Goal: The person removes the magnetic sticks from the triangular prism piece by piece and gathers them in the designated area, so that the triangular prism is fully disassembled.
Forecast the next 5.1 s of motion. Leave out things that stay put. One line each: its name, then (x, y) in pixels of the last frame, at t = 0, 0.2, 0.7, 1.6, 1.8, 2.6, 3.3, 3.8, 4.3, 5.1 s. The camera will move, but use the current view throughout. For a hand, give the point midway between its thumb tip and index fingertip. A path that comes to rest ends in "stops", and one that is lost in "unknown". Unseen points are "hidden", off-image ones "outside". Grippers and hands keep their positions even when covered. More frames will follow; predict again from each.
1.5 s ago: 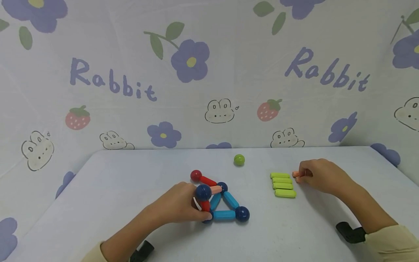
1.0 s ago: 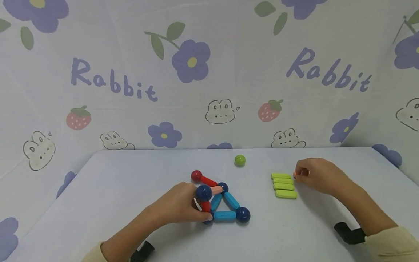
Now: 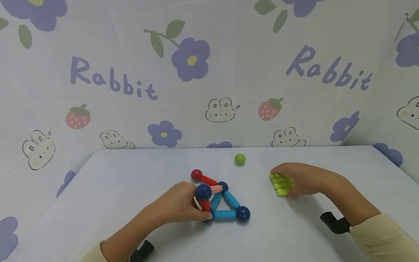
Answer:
red magnetic ball: (196, 175) (196, 175) (196, 175) (214, 164) (214, 164) (229, 160) (248, 148) (253, 154) (253, 158) (254, 158)
red magnetic stick: (209, 181) (209, 181) (209, 182) (218, 176) (218, 177) (224, 175) stops
right hand: (274, 181) (257, 175) (207, 170) (216, 165) (218, 165) (225, 163) (245, 148) (252, 153) (252, 156) (249, 152)

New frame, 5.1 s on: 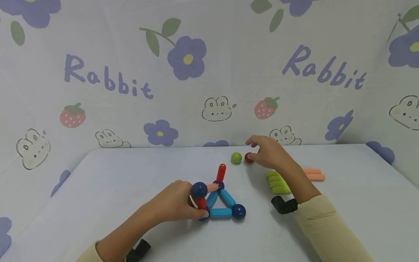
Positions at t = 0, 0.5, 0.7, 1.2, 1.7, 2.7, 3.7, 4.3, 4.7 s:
red magnetic stick: (221, 173) (225, 176) (227, 178) (237, 185) (251, 199) (287, 199) (284, 194) stops
right hand: (246, 151) (226, 175) (227, 179) (234, 188) (248, 194) (287, 193) (203, 189) (203, 177) (200, 185)

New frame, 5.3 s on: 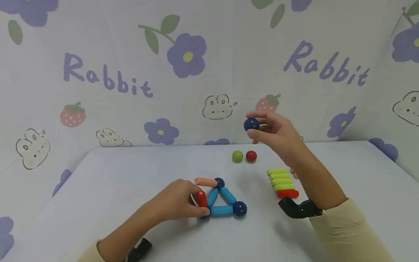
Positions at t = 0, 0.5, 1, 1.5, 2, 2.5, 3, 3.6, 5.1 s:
dark blue magnetic ball: (251, 125) (265, 143) (263, 154) stops
orange magnetic stick: (206, 182) (206, 182) (206, 182) (206, 182) (206, 182) (230, 172) (240, 193) (285, 187) (314, 181)
right hand: (248, 126) (261, 142) (259, 152) (259, 151) (226, 157) (227, 170) (243, 192) (282, 184) (240, 187)

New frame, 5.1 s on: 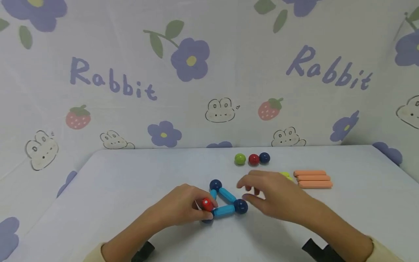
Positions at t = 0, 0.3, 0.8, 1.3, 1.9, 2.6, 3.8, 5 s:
red magnetic stick: (207, 205) (206, 208) (210, 213) (246, 212) (286, 214) (289, 205) stops
dark blue magnetic ball: (241, 206) (241, 206) (241, 206) (241, 206) (241, 206) (241, 206) (239, 219) (280, 155)
light blue magnetic stick: (213, 196) (213, 196) (213, 196) (213, 196) (215, 203) (213, 204) stops
left hand: (217, 206) (214, 207) (214, 208) (216, 210) (213, 214) stops
right hand: (243, 190) (210, 207) (214, 208) (242, 210) (282, 210) (288, 201) (235, 217) (273, 156)

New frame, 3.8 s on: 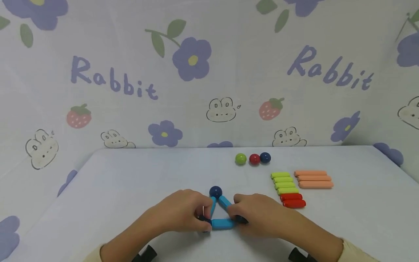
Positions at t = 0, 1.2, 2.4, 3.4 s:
dark blue magnetic ball: (240, 219) (281, 155) (277, 159) (278, 159)
right hand: (236, 217) (273, 156) (274, 155) (229, 199)

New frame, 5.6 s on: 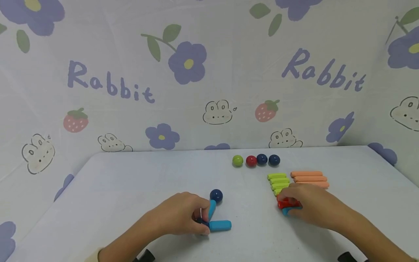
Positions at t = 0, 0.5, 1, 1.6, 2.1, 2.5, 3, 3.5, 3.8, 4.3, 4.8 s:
light blue magnetic stick: (220, 226) (220, 226) (220, 226) (219, 228) (247, 235) (278, 239) (291, 231) (298, 219) (299, 217) (304, 216) (310, 216)
light blue magnetic stick: (212, 209) (212, 209) (212, 209) (212, 209) (212, 209) (212, 209) (212, 209) (212, 209) (213, 210) (219, 221) (220, 222)
dark blue magnetic ball: (216, 196) (216, 196) (216, 196) (216, 196) (216, 196) (216, 196) (216, 196) (216, 196) (218, 197) (235, 215) (236, 215)
right hand: (280, 204) (281, 205) (254, 210) (225, 218) (252, 226) (281, 230) (292, 223) (299, 212) (295, 212) (253, 216) (232, 212)

